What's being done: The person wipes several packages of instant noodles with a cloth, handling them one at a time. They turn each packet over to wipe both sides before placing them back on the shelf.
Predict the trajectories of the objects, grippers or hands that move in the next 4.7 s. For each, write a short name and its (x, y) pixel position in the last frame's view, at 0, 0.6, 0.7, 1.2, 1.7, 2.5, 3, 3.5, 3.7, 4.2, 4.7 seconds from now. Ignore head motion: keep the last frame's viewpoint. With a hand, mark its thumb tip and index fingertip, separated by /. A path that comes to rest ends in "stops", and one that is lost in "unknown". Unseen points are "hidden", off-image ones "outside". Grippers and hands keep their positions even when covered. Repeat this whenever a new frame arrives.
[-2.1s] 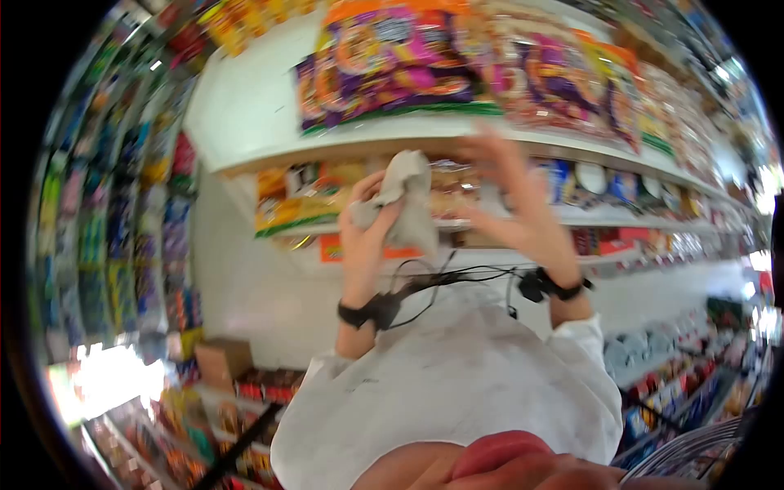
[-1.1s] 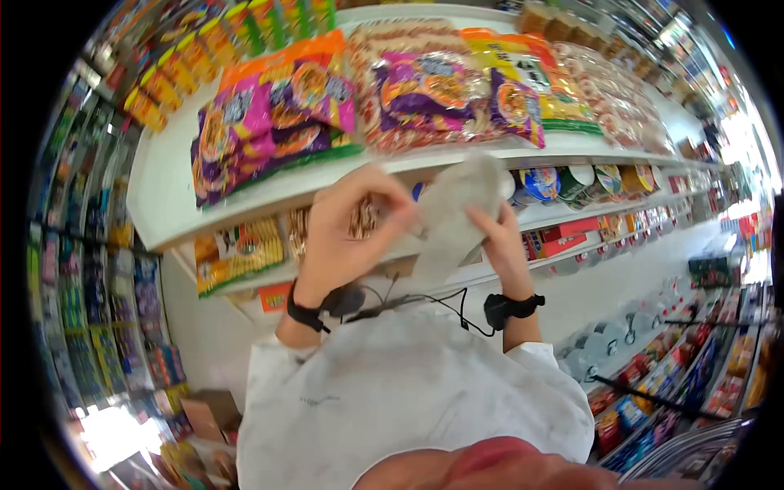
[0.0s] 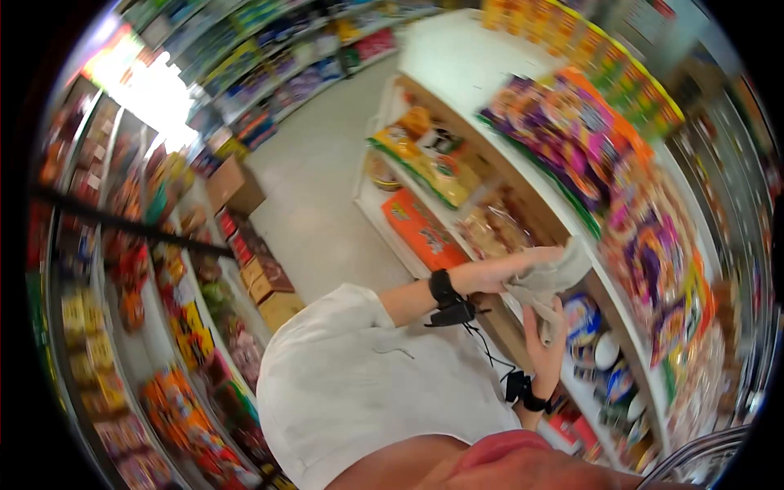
grey cleaning cloth: (548, 282) (467, 234) (481, 229) (577, 295) (680, 397) (664, 379) (640, 383) (574, 361) (556, 357) (568, 355) (635, 381)
purple instant noodle packet: (669, 331) (669, 331) (669, 331) (669, 331) (669, 331) (661, 337) (610, 340) (524, 324) (501, 317) (522, 310) (585, 336)
left hand: (555, 250)/(569, 259) (456, 230)/(465, 216) (465, 233)/(480, 216) (575, 287)/(573, 279) (641, 353)/(648, 346) (678, 351)/(673, 342) (636, 335)/(634, 328) (541, 300)/(537, 308) (496, 279)/(499, 273) (514, 293)/(527, 277) (578, 321)/(585, 303)
right hand: (526, 311)/(531, 304) (480, 222)/(493, 189) (506, 220)/(506, 204) (585, 313)/(589, 298) (675, 400)/(680, 402) (655, 380)/(669, 376) (636, 365)/(644, 356) (576, 339)/(589, 340) (535, 335)/(564, 323) (534, 361)/(556, 347) (631, 376)/(627, 365)

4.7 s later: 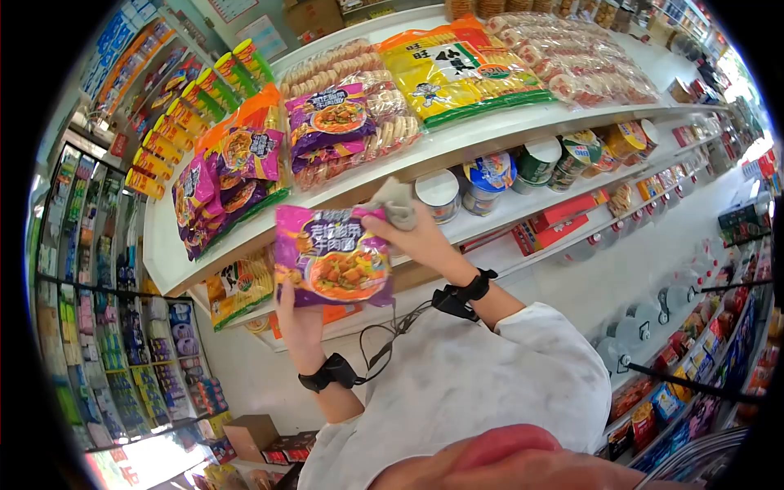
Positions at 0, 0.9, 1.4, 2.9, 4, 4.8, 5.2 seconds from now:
grey cleaning cloth: (394, 203) (418, 190) (403, 199) (393, 156) (427, 75) stops
purple instant noodle packet: (333, 255) (345, 207) (327, 213) (287, 259) (282, 287) (266, 364) (270, 462)
purple instant noodle packet: (330, 119) (330, 119) (330, 119) (330, 119) (320, 125) (302, 168) (218, 326)
left hand: (282, 281)/(286, 257) (315, 234)/(309, 217) (320, 242)/(296, 229) (271, 288)/(262, 276) (269, 301)/(260, 293) (257, 389)/(252, 377) (274, 486)/(267, 477)
right hand: (369, 220)/(366, 215) (401, 203)/(398, 194) (392, 201)/(386, 198) (376, 153)/(385, 143) (328, 135)/(324, 95) (308, 202)/(296, 188) (233, 389)/(214, 367)

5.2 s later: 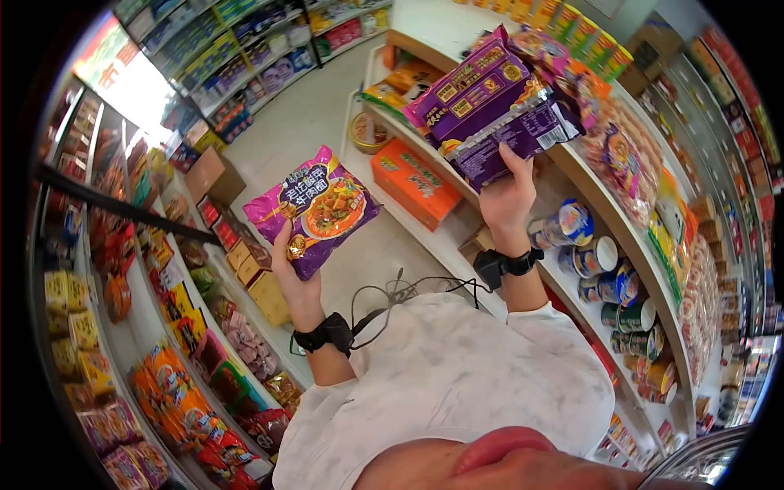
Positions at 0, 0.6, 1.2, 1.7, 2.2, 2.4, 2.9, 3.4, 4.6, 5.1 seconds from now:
purple instant noodle packet: (312, 211) (203, 254) (173, 190) (147, 174) (113, 236) (105, 260) (104, 274) (122, 302) (129, 338) (126, 317)
purple instant noodle packet: (495, 110) (275, 116) (223, 83) (185, 160) (152, 197) (139, 221) (121, 257) (120, 276) (134, 327) (128, 317)
left hand: (285, 229)/(287, 214) (196, 279)/(197, 268) (168, 215)/(168, 212) (175, 165)/(159, 160) (141, 214)/(127, 207) (130, 241)/(116, 235) (122, 250)/(111, 280) (132, 320)/(135, 321) (138, 347)/(142, 353) (129, 321)/(131, 336)
right hand: (505, 149)/(509, 121) (273, 147)/(277, 120) (227, 91)/(226, 78) (193, 143)/(184, 159) (154, 189)/(149, 206) (141, 211)/(139, 227) (129, 262)/(117, 250) (129, 265)/(118, 264) (136, 324)/(129, 331) (131, 307)/(134, 310)

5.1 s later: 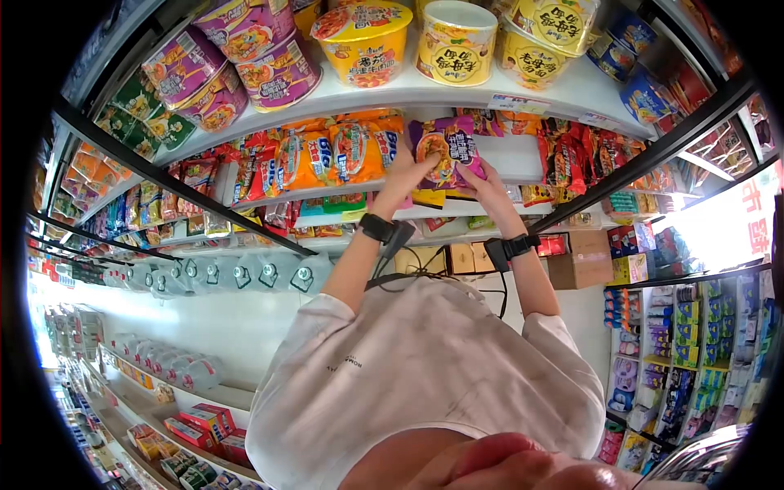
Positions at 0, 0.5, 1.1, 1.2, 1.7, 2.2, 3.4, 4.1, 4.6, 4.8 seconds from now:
purple instant noodle packet: (446, 152) (433, 131) (431, 120) (430, 121) (427, 121) (425, 120) (430, 126) hidden hidden hidden
left hand: (439, 154)/(425, 135) (458, 173)/(450, 140) (457, 147)/(448, 119) (453, 155)/(448, 127) (450, 184)/(444, 159) (444, 198)/(444, 172) (273, 413)/(270, 403) outside outside outside
right hand: (460, 165)/(462, 156) (461, 158)/(471, 143) (471, 178)/(473, 168) (468, 166)/(469, 155) (421, 129)/(427, 129) (419, 144)/(412, 123) (450, 168)/(450, 155) (277, 421)/(270, 415) (272, 434)/(267, 430) (279, 431)/(274, 427)

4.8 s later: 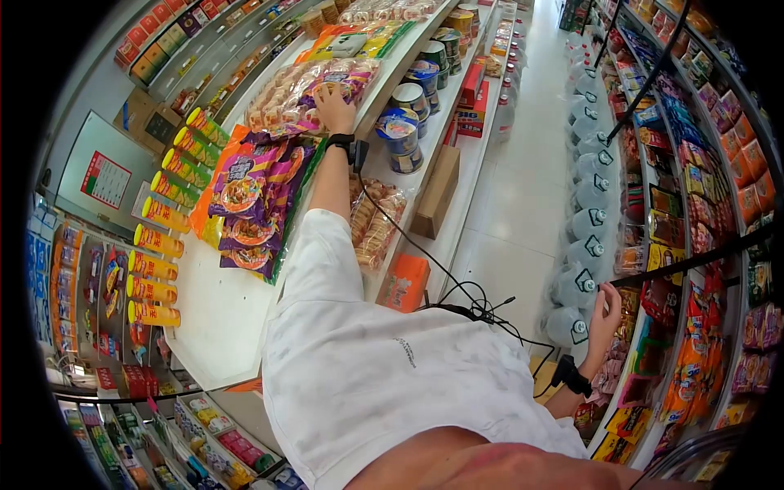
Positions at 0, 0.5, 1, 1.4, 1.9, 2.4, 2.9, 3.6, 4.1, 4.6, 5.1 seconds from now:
purple instant noodle packet: (339, 86) (441, 85) (635, 260) (652, 286) (661, 292) (649, 279) (634, 248) (555, 223) (560, 234) (590, 243) (637, 275)
purple instant noodle packet: (243, 187) (243, 187) (243, 187) (243, 187) (243, 187) (243, 187) (243, 187) (237, 186) (211, 187) (434, 149) (524, 169)
left hand: (347, 100)/(338, 83) (390, 82)/(404, 89) (601, 219)/(605, 230) (624, 236)/(626, 245) (629, 252)/(632, 256) (618, 250)/(619, 252) (604, 266)/(627, 243) (269, 151)/(231, 158) (224, 202)/(215, 203) (388, 170)/(408, 156) (489, 168)/(507, 162)
right hand: (603, 292)/(602, 284) (594, 285)/(593, 275) (641, 293)/(638, 275) (653, 314)/(661, 294) (667, 317)/(673, 295) (655, 303)/(660, 282) (647, 254)/(622, 230) (568, 228)/(557, 216) (568, 242)/(558, 229) (594, 266)/(591, 244) (638, 323)/(638, 300)

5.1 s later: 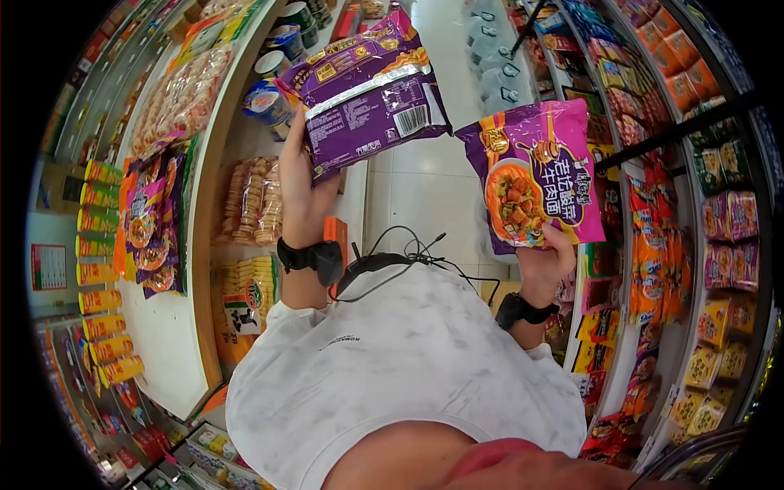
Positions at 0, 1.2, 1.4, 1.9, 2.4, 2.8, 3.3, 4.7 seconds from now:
purple instant noodle packet: (534, 175) (544, 231) (588, 310) (612, 384) (608, 412) (630, 393) (633, 398) (641, 371)
purple instant noodle packet: (364, 96) (475, 160) (553, 270) (637, 391) (648, 395) (657, 367) (650, 358) (653, 344)
left hand: (299, 111)/(323, 96) (446, 183)/(452, 153) (513, 262)/(547, 237) (604, 357)/(620, 372) (633, 375)/(649, 385) (651, 357)/(662, 369) (642, 349)/(659, 350) (640, 347)/(655, 346)
right hand: (553, 231)/(546, 204) (557, 244)/(558, 232) (587, 323)/(591, 313) (594, 392)/(601, 388) (600, 413)/(605, 411) (626, 398)/(627, 395) (628, 401)/(629, 399) (642, 369)/(644, 366)

